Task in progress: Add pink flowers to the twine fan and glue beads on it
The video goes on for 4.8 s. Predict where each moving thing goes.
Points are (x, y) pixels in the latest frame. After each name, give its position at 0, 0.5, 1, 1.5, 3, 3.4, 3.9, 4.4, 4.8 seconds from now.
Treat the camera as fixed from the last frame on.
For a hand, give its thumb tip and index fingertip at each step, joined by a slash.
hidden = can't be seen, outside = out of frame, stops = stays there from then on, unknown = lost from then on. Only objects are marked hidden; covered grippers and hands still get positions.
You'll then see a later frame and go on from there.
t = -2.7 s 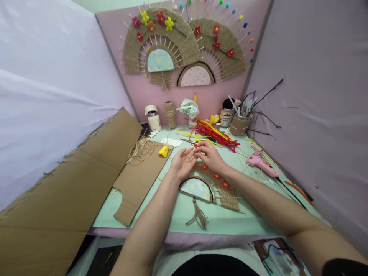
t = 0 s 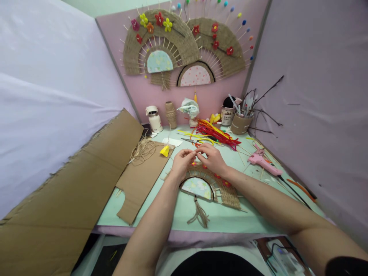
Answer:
left hand: (197, 152)/(193, 153) (196, 152)/(193, 154) (198, 154)/(194, 156) (184, 146)/(181, 146) (192, 153)/(190, 151) stops
right hand: (197, 152)/(194, 154) (196, 154)/(195, 155) (197, 155)/(197, 156) (204, 144)/(205, 146) (198, 150)/(198, 151) (198, 151)/(197, 153) (197, 151)/(195, 153) stops

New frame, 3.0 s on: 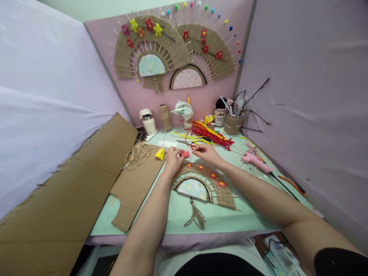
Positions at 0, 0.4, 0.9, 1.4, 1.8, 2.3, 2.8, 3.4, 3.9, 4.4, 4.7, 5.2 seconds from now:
left hand: (187, 154)/(186, 153) (189, 154)/(188, 153) (191, 154)/(189, 153) (190, 154)/(189, 153) (189, 154)/(188, 153) (191, 154)/(189, 153) (183, 156)/(180, 148) (169, 156)/(172, 151) (162, 156)/(170, 149) (151, 157)/(168, 148) (148, 158)/(168, 149) (153, 159)/(167, 149)
right hand: (193, 152)/(193, 153) (193, 153)/(192, 154) (192, 152)/(190, 155) (192, 154)/(191, 155) (194, 153)/(188, 154) (192, 153)/(195, 154) (197, 149)/(195, 149) (176, 156)/(175, 160) (176, 160)/(170, 158) (174, 173)/(166, 159) (174, 175)/(164, 161) (172, 179)/(160, 162)

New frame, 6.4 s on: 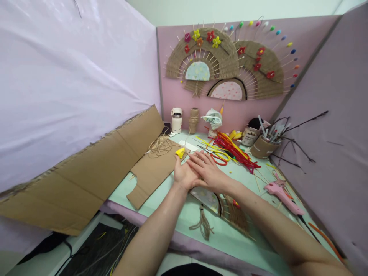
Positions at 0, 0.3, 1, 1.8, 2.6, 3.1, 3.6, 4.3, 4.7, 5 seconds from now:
left hand: (176, 152)/(197, 149) (175, 152)/(196, 148) (174, 152)/(194, 148) (192, 152)/(198, 153) (192, 174)/(194, 163) (192, 175)/(195, 162) (190, 174)/(194, 163) stops
right hand: (191, 186)/(187, 161) (191, 185)/(187, 161) (192, 182)/(187, 163) (199, 162)/(195, 162) (216, 172)/(214, 169) (215, 174)/(213, 172) (216, 173)/(213, 172) (214, 174)/(212, 173) stops

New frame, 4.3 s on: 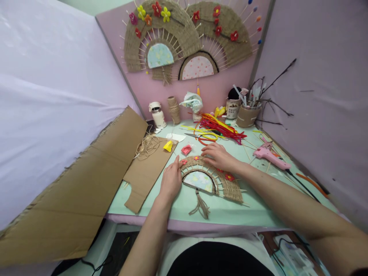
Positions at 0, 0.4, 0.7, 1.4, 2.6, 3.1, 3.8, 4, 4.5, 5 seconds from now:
left hand: (180, 169)/(180, 155) (177, 167)/(177, 154) (179, 168)/(178, 154) (185, 167)/(187, 154) (182, 167)/(182, 155) (180, 166)/(181, 155) (202, 157)/(202, 154) (201, 158)/(202, 156) (170, 148)/(175, 153) (171, 148)/(171, 150)
right hand: (203, 158)/(201, 157) (203, 159)/(201, 159) (203, 160)/(200, 159) (203, 161)/(200, 159) (192, 161)/(187, 159) (221, 149)/(219, 149) (200, 156)/(202, 158) (200, 158)/(201, 159) (201, 154)/(200, 156) (201, 155)/(201, 157)

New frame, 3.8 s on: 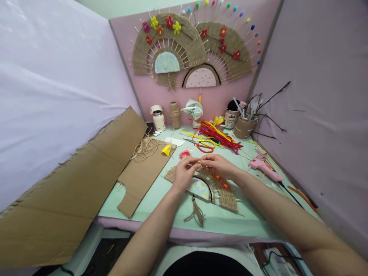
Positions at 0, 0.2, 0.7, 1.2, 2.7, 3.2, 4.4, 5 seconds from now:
left hand: (201, 164)/(201, 160) (201, 165)/(201, 163) (171, 152)/(175, 157) (172, 152)/(171, 154) (175, 156)/(171, 150) (181, 165)/(184, 155) (174, 169)/(181, 158) (176, 172)/(183, 159)

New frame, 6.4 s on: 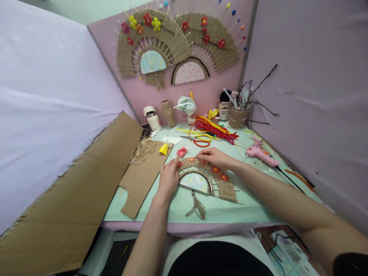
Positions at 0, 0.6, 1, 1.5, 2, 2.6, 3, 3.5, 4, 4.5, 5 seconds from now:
twine fan with pink flowers: (201, 176) (201, 176) (201, 176) (201, 176) (201, 176) (201, 176) (201, 176) (202, 179) (204, 183) (202, 176) (192, 142)
left hand: (174, 172)/(180, 157) (174, 172)/(180, 159) (175, 173)/(181, 159) (169, 168)/(171, 156) (175, 173)/(180, 157) (172, 170)/(173, 156) (175, 172)/(172, 163) (193, 192)/(192, 183) (190, 191)/(190, 182) (180, 179)/(175, 172) (182, 156)/(186, 153)
right hand: (196, 157)/(196, 160) (197, 156)/(196, 160) (197, 156)/(196, 159) (198, 155)/(197, 158) (198, 155)/(198, 157) (200, 152)/(199, 153) (204, 147)/(203, 146) (202, 147)/(202, 150) (202, 156)/(204, 160) (203, 153)/(203, 154) unknown

